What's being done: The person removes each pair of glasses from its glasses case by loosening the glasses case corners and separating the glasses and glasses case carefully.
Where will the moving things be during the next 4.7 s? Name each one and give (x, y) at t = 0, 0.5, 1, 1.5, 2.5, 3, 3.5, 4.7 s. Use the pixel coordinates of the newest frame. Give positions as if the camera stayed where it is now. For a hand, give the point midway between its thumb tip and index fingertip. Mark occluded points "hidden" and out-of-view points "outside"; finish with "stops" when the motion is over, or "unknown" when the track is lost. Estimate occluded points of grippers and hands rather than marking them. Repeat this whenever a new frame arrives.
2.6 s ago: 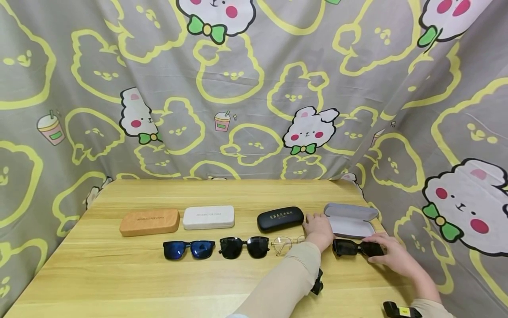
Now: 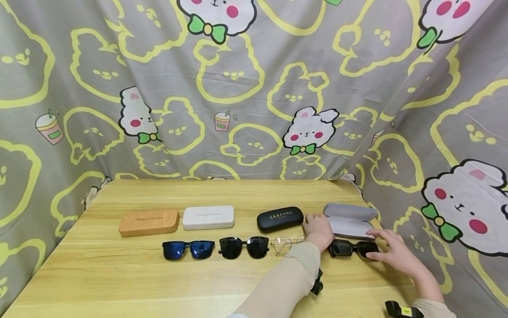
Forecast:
right hand: (369, 246) (373, 232) (374, 213) (374, 206) (367, 209) (365, 209) (363, 210) (365, 217)

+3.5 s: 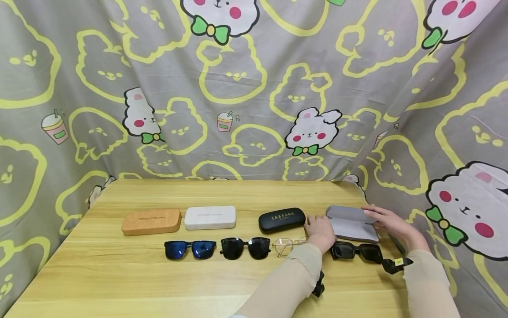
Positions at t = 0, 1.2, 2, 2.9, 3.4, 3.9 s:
right hand: (366, 212) (368, 219) (368, 222) (368, 226) stops

